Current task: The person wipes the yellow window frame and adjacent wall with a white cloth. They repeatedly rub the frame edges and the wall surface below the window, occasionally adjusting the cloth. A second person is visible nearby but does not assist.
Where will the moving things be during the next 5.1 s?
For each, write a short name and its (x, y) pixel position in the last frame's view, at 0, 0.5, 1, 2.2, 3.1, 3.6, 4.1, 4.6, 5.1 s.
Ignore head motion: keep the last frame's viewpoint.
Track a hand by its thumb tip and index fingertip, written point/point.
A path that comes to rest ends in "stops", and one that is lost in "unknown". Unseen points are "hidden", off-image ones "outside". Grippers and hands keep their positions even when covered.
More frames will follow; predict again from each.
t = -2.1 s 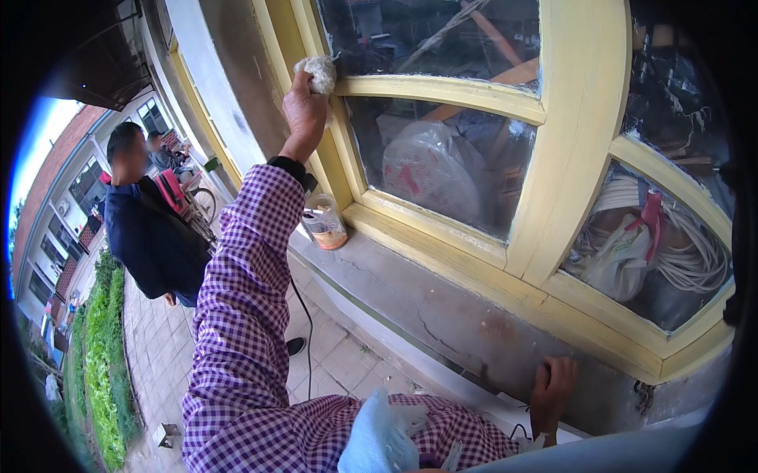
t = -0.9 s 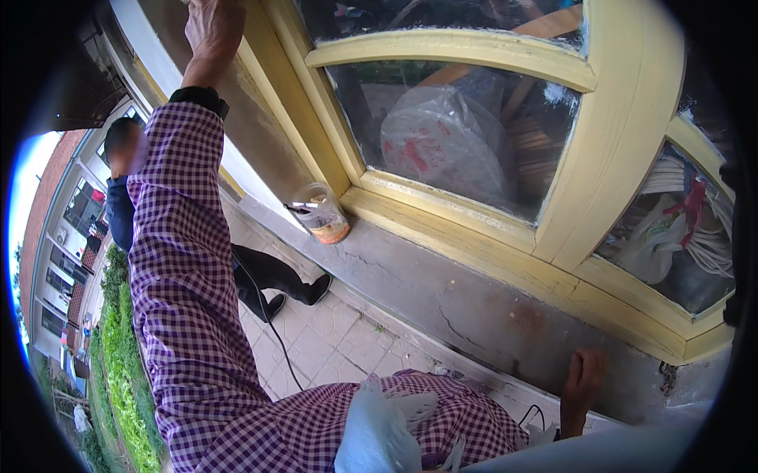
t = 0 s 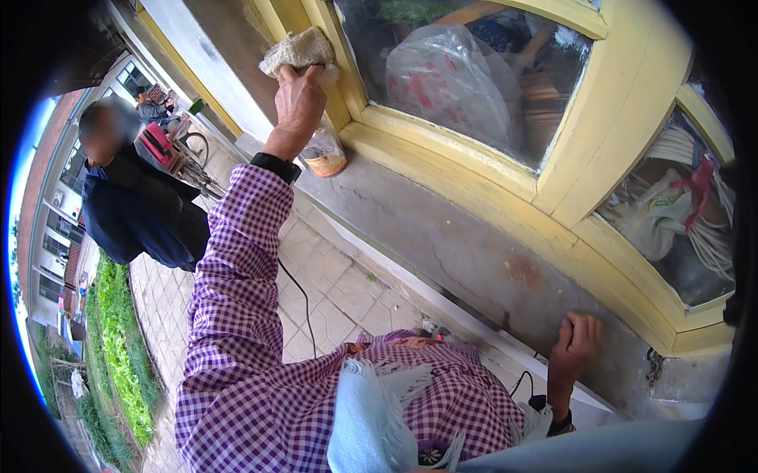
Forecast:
white cloth: (300, 54) (258, 67) (308, 203) (348, 210) (287, 69) (326, 115) (313, 93) (322, 121) (326, 121)
clear plastic tub with orange label: (322, 151) (322, 151) (322, 151) (363, 164) stops
left hand: (311, 83)/(322, 66) (261, 85)/(250, 72) (293, 199)/(293, 169) (341, 203)/(350, 171) (308, 73)/(309, 56) (337, 142)/(347, 130) (332, 110)/(332, 93) (335, 140)/(344, 132) (344, 133)/(343, 118)
right hand: (568, 322)/(569, 319) (570, 320)/(571, 317) (575, 320)/(575, 318) (580, 323)/(581, 322) stops

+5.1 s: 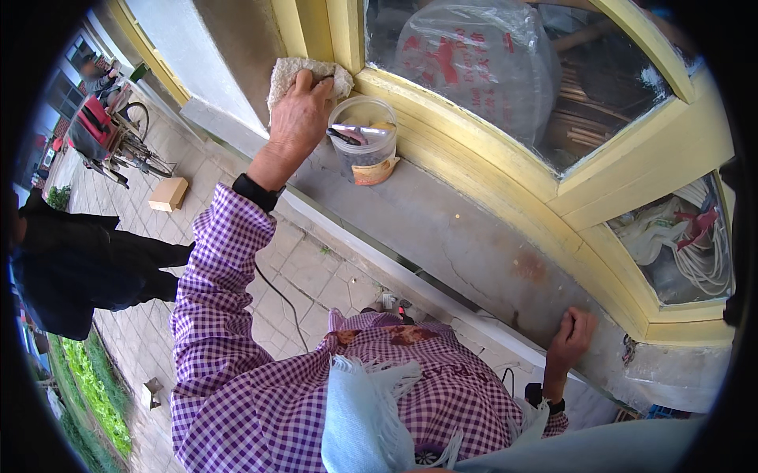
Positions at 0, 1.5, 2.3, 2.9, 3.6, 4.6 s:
white cloth: (307, 83) (292, 114) (286, 210) (294, 264) (303, 275) (330, 269)
clear plastic tub with orange label: (365, 142) (365, 142) (365, 142) (365, 142) (324, 112) (481, 194)
left hand: (328, 98)/(329, 80) (309, 116)/(302, 101) (282, 218)/(278, 198) (287, 267)/(285, 262) (296, 279)/(295, 274) (282, 255)/(314, 231)
right hand: (570, 313)/(571, 313) (571, 315)/(571, 315) (570, 309)/(572, 304) (427, 209)/(436, 175) (326, 143)/(344, 128) (349, 286)/(350, 250)

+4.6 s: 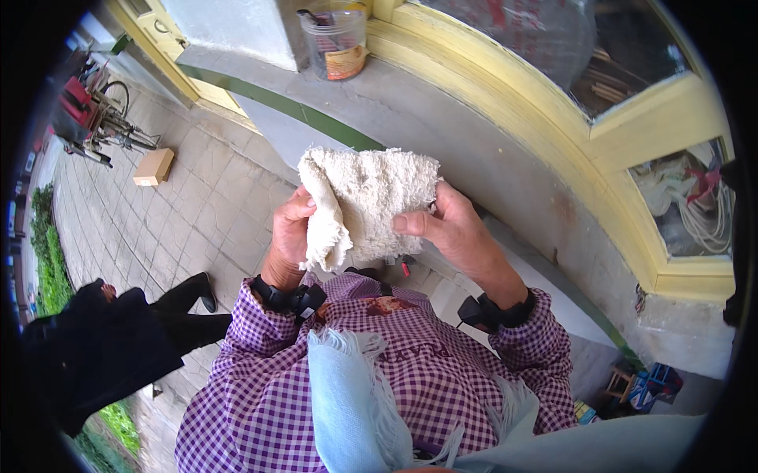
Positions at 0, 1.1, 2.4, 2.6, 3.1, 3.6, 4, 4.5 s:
white cloth: (365, 206) (445, 202) (597, 235) (621, 238) (567, 174) (524, 114) (568, 146) (621, 231)
left hand: (305, 195)/(337, 170) (438, 199)/(440, 173) (491, 176)/(495, 175) (498, 176)/(505, 175) (505, 186)/(514, 181) (505, 187)/(514, 183) (502, 183)/(509, 181) (504, 180)/(510, 180)
right hand: (399, 219)/(391, 182) (458, 233)/(463, 216) (592, 259)/(606, 236) (619, 260)/(629, 239) (576, 191)/(575, 181) (537, 132)/(535, 126) (574, 159)/(575, 153) (621, 246)/(628, 233)

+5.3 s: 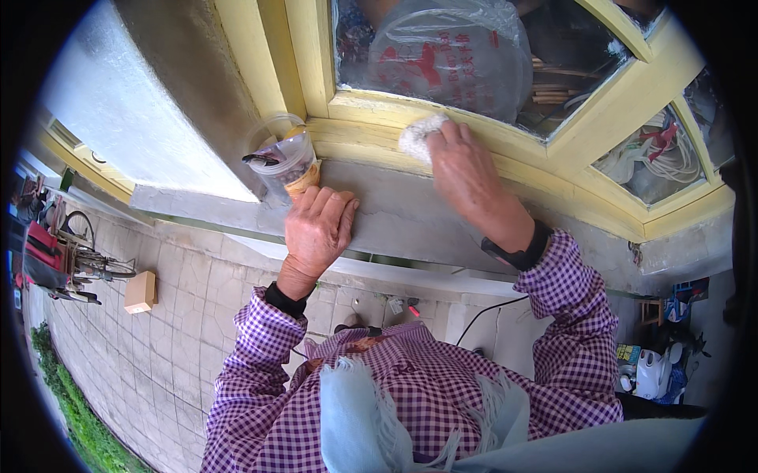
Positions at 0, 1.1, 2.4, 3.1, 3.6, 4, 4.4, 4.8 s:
white cloth: (420, 137) (593, 197) (638, 194) (591, 157) (599, 156) (607, 127) (614, 93) (537, 169)
left hand: (351, 202)/(348, 199) (319, 188)/(318, 189) (315, 180)/(311, 183) (326, 181)/(323, 187) (334, 186)/(332, 189) stops
right hand: (438, 154)/(436, 144) (596, 214)/(594, 200) (637, 209)/(640, 199) (583, 169)/(587, 164) (602, 165)/(604, 143) unknown

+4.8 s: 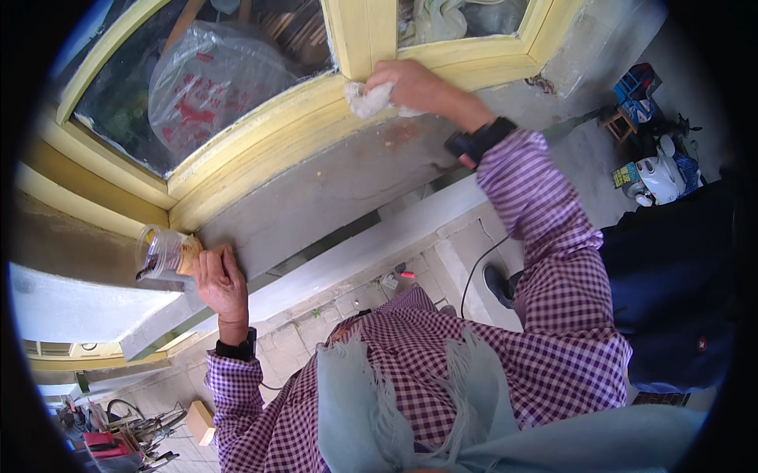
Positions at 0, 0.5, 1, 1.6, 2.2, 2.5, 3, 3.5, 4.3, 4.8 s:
white cloth: (371, 99) (387, 80) (266, 187) (293, 219) (285, 220) (243, 249) (245, 247) (229, 237) (304, 168) (482, 104)
left hand: (226, 250)/(226, 252) (228, 249)/(229, 250) (228, 244)/(227, 245) (234, 243)/(233, 245) (237, 244)/(234, 245) (244, 250)/(227, 235) (240, 251)/(216, 235) (226, 252)/(224, 237) (221, 265)/(215, 242) (282, 213)/(275, 197)
right hand: (395, 91)/(374, 84) (399, 89)/(396, 83) (283, 177)/(269, 177) (304, 233)/(296, 232) (295, 238)/(284, 233) (250, 268)/(244, 260) (255, 269)/(250, 259) (242, 254)/(234, 238) (309, 193)/(302, 187) (492, 124)/(479, 113)

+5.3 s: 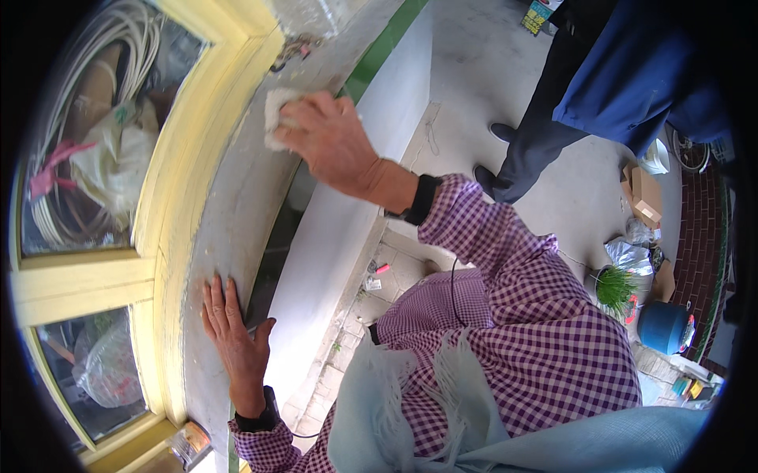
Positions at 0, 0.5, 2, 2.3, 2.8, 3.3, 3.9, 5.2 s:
white cloth: (282, 118) (361, 45) (381, 92) (385, 57) (279, 250) (321, 97) (323, 105) (289, 143)
left hand: (270, 319)/(228, 282) (262, 323)/(224, 276) (260, 317)/(224, 270) (260, 313)/(225, 266) (253, 307)/(220, 264) unknown
right hand: (303, 142)/(280, 137) (381, 66)/(360, 52) (384, 115)/(381, 86) (378, 68)/(388, 40) (303, 259)/(277, 244) (336, 108)/(323, 86) (327, 106)/(326, 86) (307, 158)/(293, 146)

